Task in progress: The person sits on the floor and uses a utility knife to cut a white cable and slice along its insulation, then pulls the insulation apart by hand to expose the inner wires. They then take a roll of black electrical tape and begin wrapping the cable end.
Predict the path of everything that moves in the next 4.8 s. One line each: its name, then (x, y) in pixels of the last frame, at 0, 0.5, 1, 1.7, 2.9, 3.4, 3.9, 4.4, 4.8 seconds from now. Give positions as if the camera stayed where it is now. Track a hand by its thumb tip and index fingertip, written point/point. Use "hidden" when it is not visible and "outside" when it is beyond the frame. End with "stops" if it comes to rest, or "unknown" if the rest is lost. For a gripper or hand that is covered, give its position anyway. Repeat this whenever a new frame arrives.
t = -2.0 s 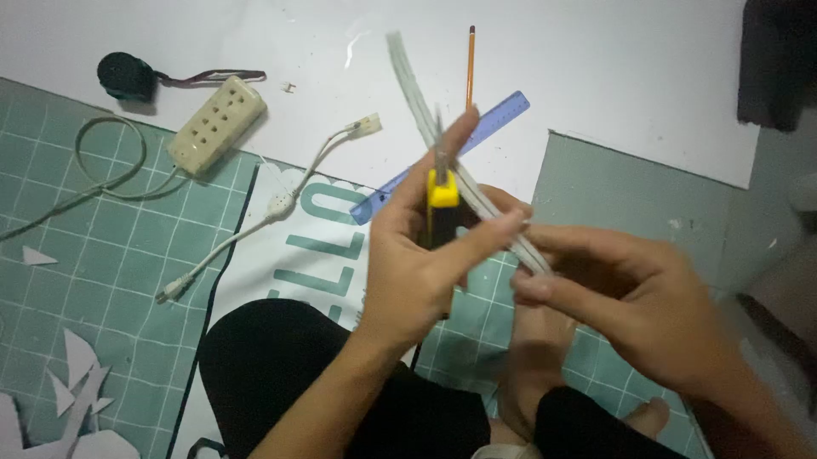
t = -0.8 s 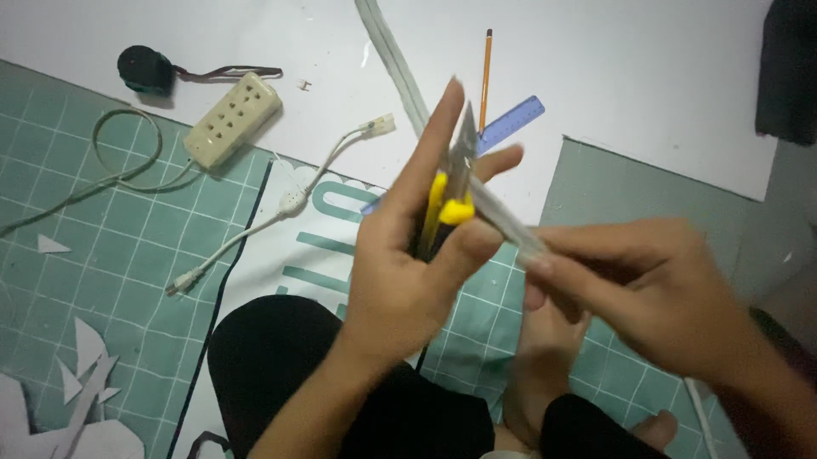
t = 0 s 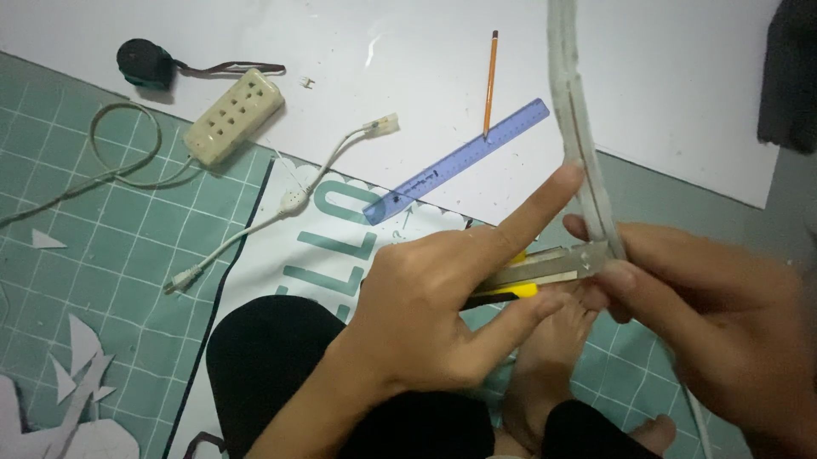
yellow and black utility knife: (513, 277) (527, 288) (531, 294) (526, 306) (538, 309) (476, 244) (463, 237) (396, 198) (428, 215)
long flat white cable: (597, 210) (613, 221) (627, 232) (608, 241) (605, 219) (546, 232) (537, 231) (508, 229) (548, 221)
left hand: (551, 297)/(561, 173) (572, 316)/(588, 189) (577, 327)/(600, 211) (575, 343)/(598, 200) (599, 319)/(617, 212) (548, 266)/(524, 180) (547, 269)/(520, 157) (465, 216)/(434, 114) (508, 221)/(468, 128)
right hand: (613, 279)/(580, 237) (615, 295)/(603, 250) (627, 292)/(635, 332) (621, 315)/(621, 234) (651, 304)/(614, 279) (658, 264)/(564, 242) (612, 279)/(564, 221) (594, 289)/(579, 269) (584, 294)/(595, 291)

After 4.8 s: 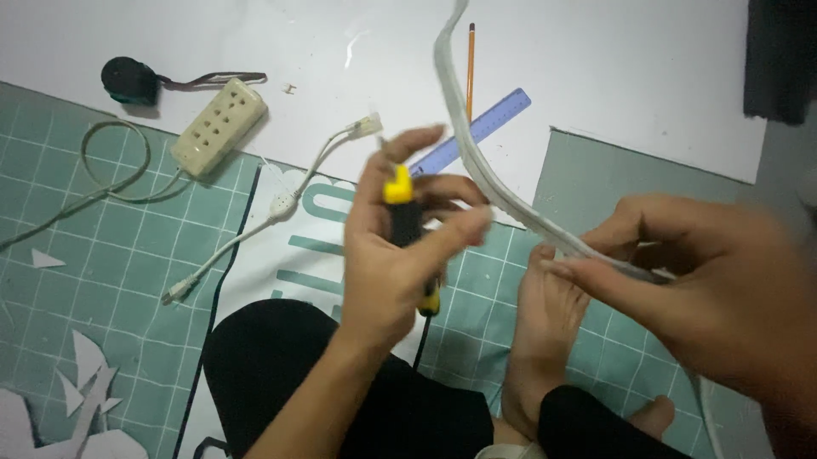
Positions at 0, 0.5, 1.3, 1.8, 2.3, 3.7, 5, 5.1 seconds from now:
yellow and black utility knife: (405, 217) (413, 219) (416, 231) (409, 232) (367, 225) (397, 233) (416, 238) (416, 237)
long flat white cable: (530, 217) (494, 209) (475, 207) (481, 198) (469, 198) (476, 216) (488, 218) (487, 218)
left hand: (482, 219)/(440, 129) (474, 217)/(423, 159) (487, 235)/(439, 165) (477, 230)/(428, 157) (401, 193)/(379, 133) (436, 207)/(443, 188) (468, 222)/(481, 197) (469, 224)/(483, 198)
right hand: (568, 288)/(579, 284) (546, 247)/(564, 245) (568, 250)/(581, 236) (564, 253)/(585, 241) (587, 232)/(613, 241) (542, 255)/(527, 247) (537, 245)/(520, 243) (531, 243)/(520, 247)

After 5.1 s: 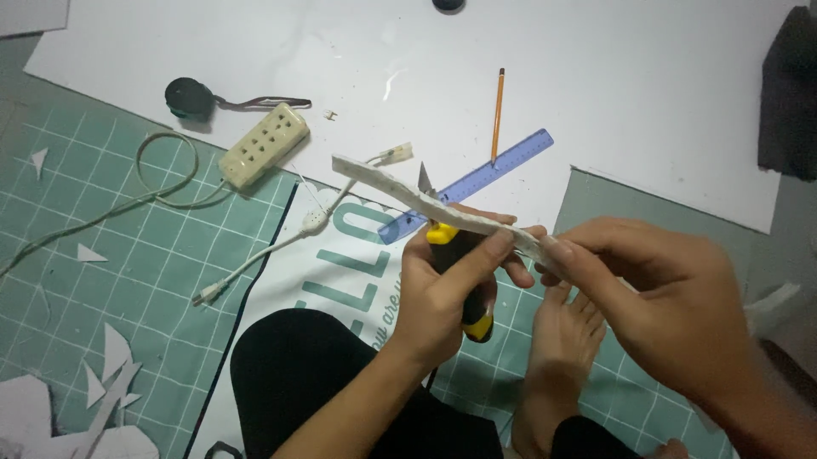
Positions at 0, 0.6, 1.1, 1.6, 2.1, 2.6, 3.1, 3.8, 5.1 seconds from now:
yellow and black utility knife: (451, 251) (454, 253) (461, 258) (459, 257) (414, 253) (502, 272) (501, 275) (505, 277) (424, 246)
long flat white cable: (517, 238) (524, 246) (521, 254) (523, 256) (536, 215) (535, 222) (543, 232) (550, 233) (523, 246)
left hand: (502, 242)/(514, 220) (506, 250)/(518, 227) (514, 265)/(533, 229) (506, 264)/(500, 217) (351, 203)/(402, 175) (537, 274)/(528, 169) (538, 280)/(536, 174) (540, 274)/(547, 184) (488, 237)/(444, 137)
right hand: (557, 264)/(545, 268) (565, 272)/(537, 271) (549, 304)/(555, 324) (558, 311)/(534, 285) (561, 257)/(535, 267) (570, 283)/(541, 286) (568, 285)/(551, 315) (569, 278)/(551, 274) (551, 305)/(520, 229)

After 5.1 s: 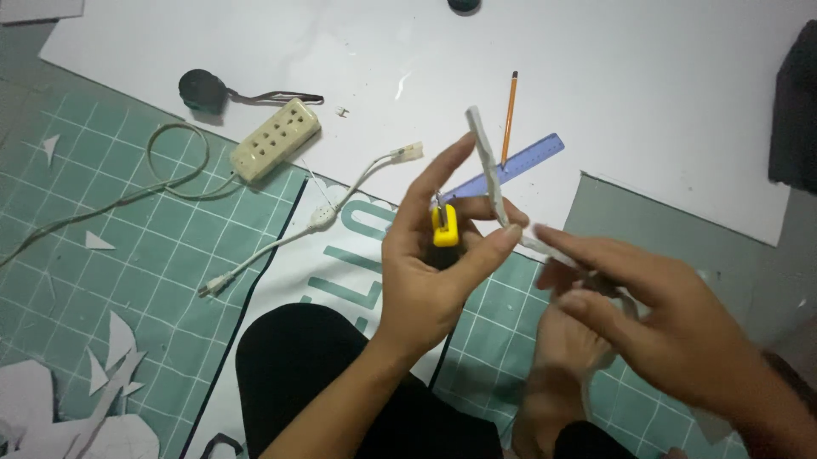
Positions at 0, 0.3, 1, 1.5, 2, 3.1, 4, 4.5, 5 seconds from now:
yellow and black utility knife: (444, 245) (464, 259) (505, 273) (507, 268) (514, 273) (518, 280) stops
long flat white cable: (543, 247) (540, 253) (550, 232) (558, 221) (571, 224) (577, 231) (583, 234) (582, 232) (590, 238)
left hand: (510, 238)/(468, 136) (523, 254)/(502, 160) (553, 281)/(532, 179) (555, 268)/(550, 171) (556, 267)/(565, 178) (562, 280)/(573, 188) (558, 291)/(575, 194) (569, 276)/(579, 196) (556, 295)/(576, 200)
right hand: (566, 307)/(537, 230) (555, 269)/(518, 242) (585, 270)/(547, 228) (614, 272)/(565, 218) (589, 270)/(566, 224) (595, 278)/(574, 227) (595, 283)/(586, 235) (595, 270)/(575, 230) (584, 284)/(607, 228)

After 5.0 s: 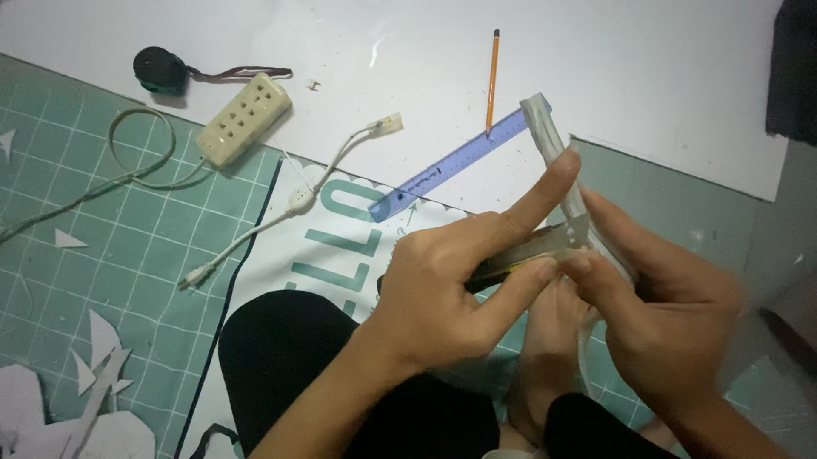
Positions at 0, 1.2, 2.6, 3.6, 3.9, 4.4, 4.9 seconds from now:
yellow and black utility knife: (500, 265) (498, 269) (440, 220) (442, 219) (462, 247) (480, 248) (485, 256)
long flat white cable: (577, 208) (598, 227) (555, 237) (531, 195) (566, 200) (564, 220) (571, 214)
left hand: (541, 272)/(559, 166) (549, 246)/(567, 179) (500, 207)/(498, 201) (491, 220)/(496, 192) (510, 247)/(436, 107) (528, 250)/(510, 130) (532, 271)/(540, 149)
right hand: (572, 258)/(596, 196) (589, 254)/(584, 215) (552, 271)/(563, 220) (546, 248)/(513, 206) (563, 243)/(535, 184) (573, 277)/(540, 191) (576, 280)/(551, 237)

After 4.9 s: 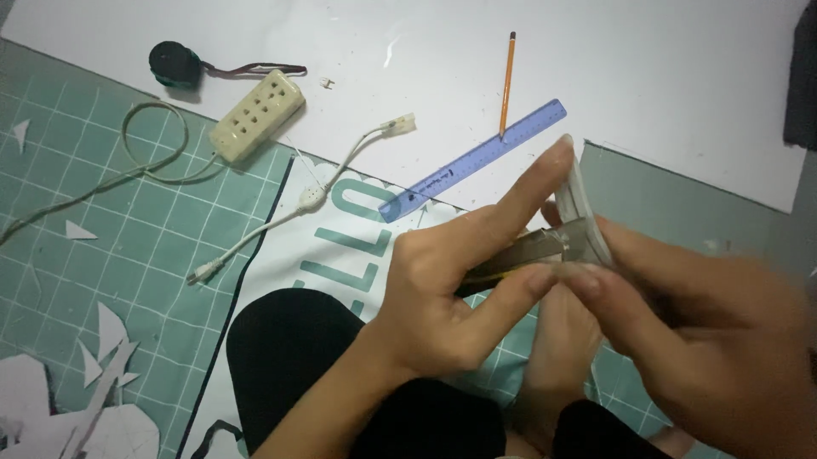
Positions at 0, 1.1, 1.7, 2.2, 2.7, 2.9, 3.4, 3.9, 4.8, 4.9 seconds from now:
yellow and black utility knife: (500, 263) (501, 265) (502, 269) (502, 268) (505, 274) (509, 274) (454, 224) (313, 171) (398, 180) (365, 176)
long flat white cable: (587, 223) (592, 225) (595, 230) (593, 229) (604, 238) (607, 240) (544, 249) (488, 208) (495, 209) (494, 220)
left hand: (547, 279)/(560, 158) (549, 284)/(559, 151) (549, 299)/(571, 167) (545, 293)/(572, 164) (559, 303)/(581, 172) (559, 304)/(585, 178) (516, 213)/(505, 156) (337, 113)/(322, 79) (418, 125)/(417, 118) (362, 102)/(370, 100)
right hand: (589, 289)/(564, 245) (587, 268)/(571, 215) (592, 286)/(597, 219) (585, 285)/(573, 212) (591, 282)/(584, 307) (598, 279)/(588, 306) (614, 227)/(510, 193) (566, 260)/(550, 258) (493, 216)/(477, 164) (514, 251)/(491, 214)

